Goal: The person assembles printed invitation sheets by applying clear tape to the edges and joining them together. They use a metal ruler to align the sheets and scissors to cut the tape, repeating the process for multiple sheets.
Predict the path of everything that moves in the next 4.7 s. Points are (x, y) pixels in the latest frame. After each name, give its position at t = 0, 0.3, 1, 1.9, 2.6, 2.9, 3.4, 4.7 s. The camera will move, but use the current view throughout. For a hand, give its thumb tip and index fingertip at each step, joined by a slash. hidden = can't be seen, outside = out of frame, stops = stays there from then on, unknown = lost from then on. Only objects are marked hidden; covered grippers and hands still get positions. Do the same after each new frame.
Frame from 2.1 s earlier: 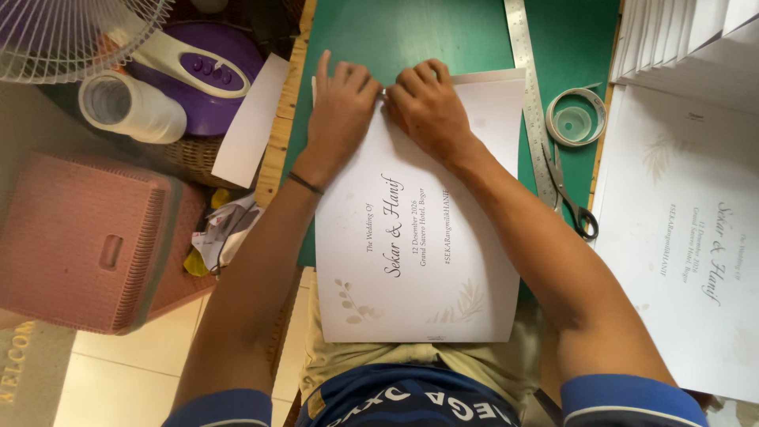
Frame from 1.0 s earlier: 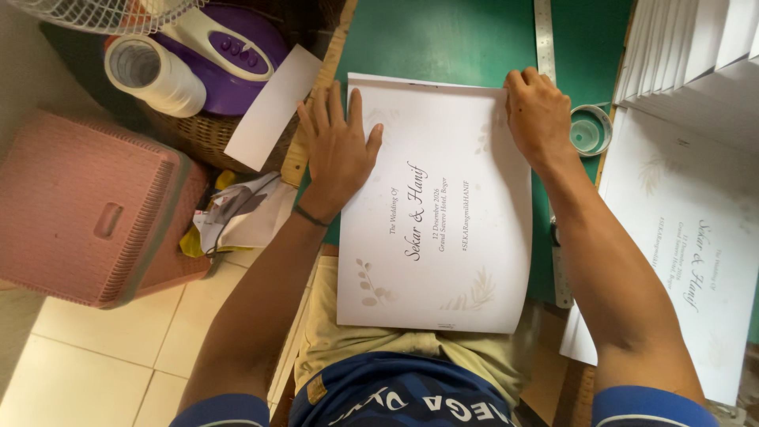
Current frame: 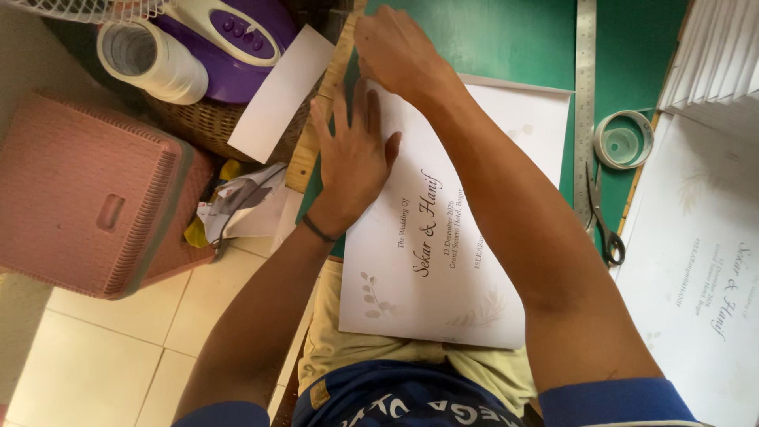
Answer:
printed wedding invitation sheet: (448, 216) (448, 209) (449, 215) (447, 215) (446, 213) (446, 212) (447, 222) (440, 134)
long metal ruler: (584, 125) (584, 125) (584, 125) (584, 125) (584, 125) (584, 125) (584, 125) (471, 149)
left hand: (398, 134)/(372, 90) (400, 135)/(370, 91) (400, 134)/(374, 90) (399, 121)/(371, 80) (406, 106)/(398, 65) (384, 110)/(373, 70) (449, 139)/(419, 82) (472, 115)/(442, 35)
right hand: (371, 48)/(379, 51) (363, 48)/(370, 48) (396, 64)/(401, 55) (741, 302)/outside (429, 104)/(433, 88) (522, 102)/(526, 102) (483, 318)/(497, 272) (460, 329)/(471, 261)

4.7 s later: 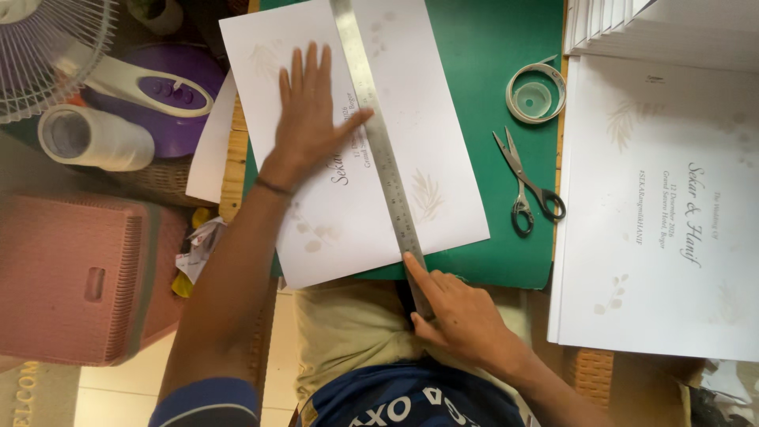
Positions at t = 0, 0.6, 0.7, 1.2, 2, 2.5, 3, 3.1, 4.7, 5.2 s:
printed wedding invitation sheet: (353, 138) (347, 146) (346, 148) (344, 154) (346, 160) (352, 165) (343, 159) (334, 163) (326, 160) (320, 167)
long metal ruler: (379, 145) (375, 153) (374, 155) (379, 165) (382, 174) (390, 181) (396, 174) (390, 175) (388, 172) (387, 193)
small clear round plastic lid: (533, 98) (533, 98) (533, 98) (533, 98) (533, 98) (533, 98) (533, 98) (533, 98) (537, 104) (389, 74)
left hand: (374, 112)/(326, 46) (360, 59)/(334, 5) (360, 60)/(334, 10) (358, 58)/(348, 87) (377, 170)/(347, 65) (383, 172)/(350, 95) (384, 165)/(360, 94) (382, 164)/(356, 64) (398, 193)/(378, 107) (401, 214)/(373, 126)
right hand: (414, 321)/(409, 252) (392, 291)/(401, 248) (394, 291)/(402, 243) (387, 282)/(409, 228) (411, 277)/(426, 231) (521, 174)/(441, 172) (402, 19)/(370, 25) (452, 186)/(421, 146) (524, 120)/(531, 104) (387, 91)/(376, 86)

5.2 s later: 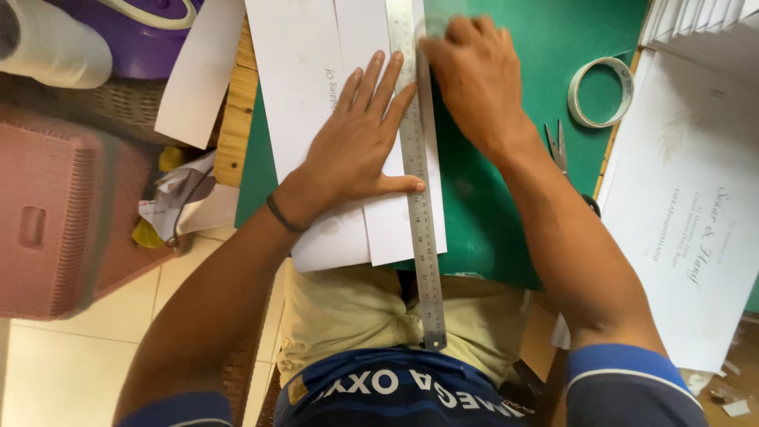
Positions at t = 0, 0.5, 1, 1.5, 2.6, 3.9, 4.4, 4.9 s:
printed wedding invitation sheet: (344, 125) (348, 123) (349, 117) (349, 94) (344, 149) (356, 119) (353, 134) (355, 131)
long metal ruler: (416, 166) (415, 168) (452, 167) (457, 147) (470, 126) (413, 155) stops
small clear round plastic lid: (444, 26) (432, 2) (532, 231) (521, 147) stops
left hand: (426, 191)/(411, 85) (422, 211)/(398, 74) (454, 211)/(444, 91) (405, 246)/(427, 174) (359, 64)/outside (409, 16)/outside (400, 8)/(375, 26) (425, 18)/(387, 16)
right hand: (435, 46)/(422, 38) (428, 4)/outside (494, 263)/(506, 240) (491, 277)/(495, 238) (506, 278)/(504, 225) (422, 277)/(438, 232) (423, 276)/(448, 225) (426, 271)/(446, 228)

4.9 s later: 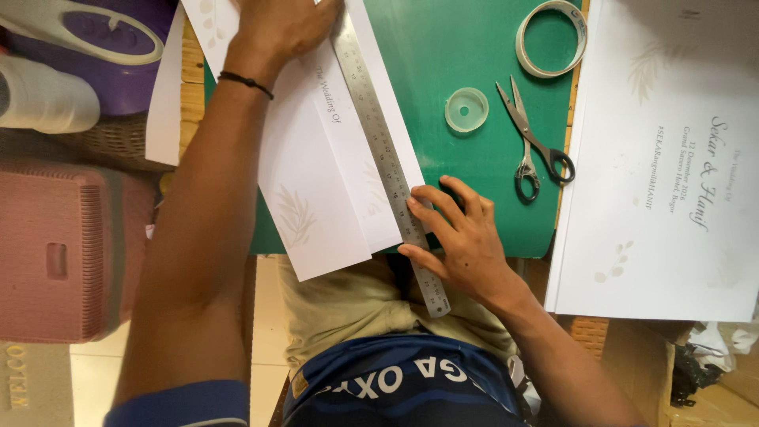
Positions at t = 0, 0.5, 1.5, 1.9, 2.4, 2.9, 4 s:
long metal ruler: (379, 142) (387, 145) (404, 150) (392, 134) (410, 108) (389, 124) (394, 143)
left hand: outside/(326, 3) (377, 127)/(331, 1) (380, 122)/outside (390, 125)/outside (388, 122)/(377, 34) (393, 137)/(353, 19) (393, 175)/(340, 54)
right hand: (403, 252)/(414, 205) (407, 284)/(418, 214) outside (413, 303)/(415, 264) (461, 257)/(460, 207) (441, 179)/(438, 143) unknown

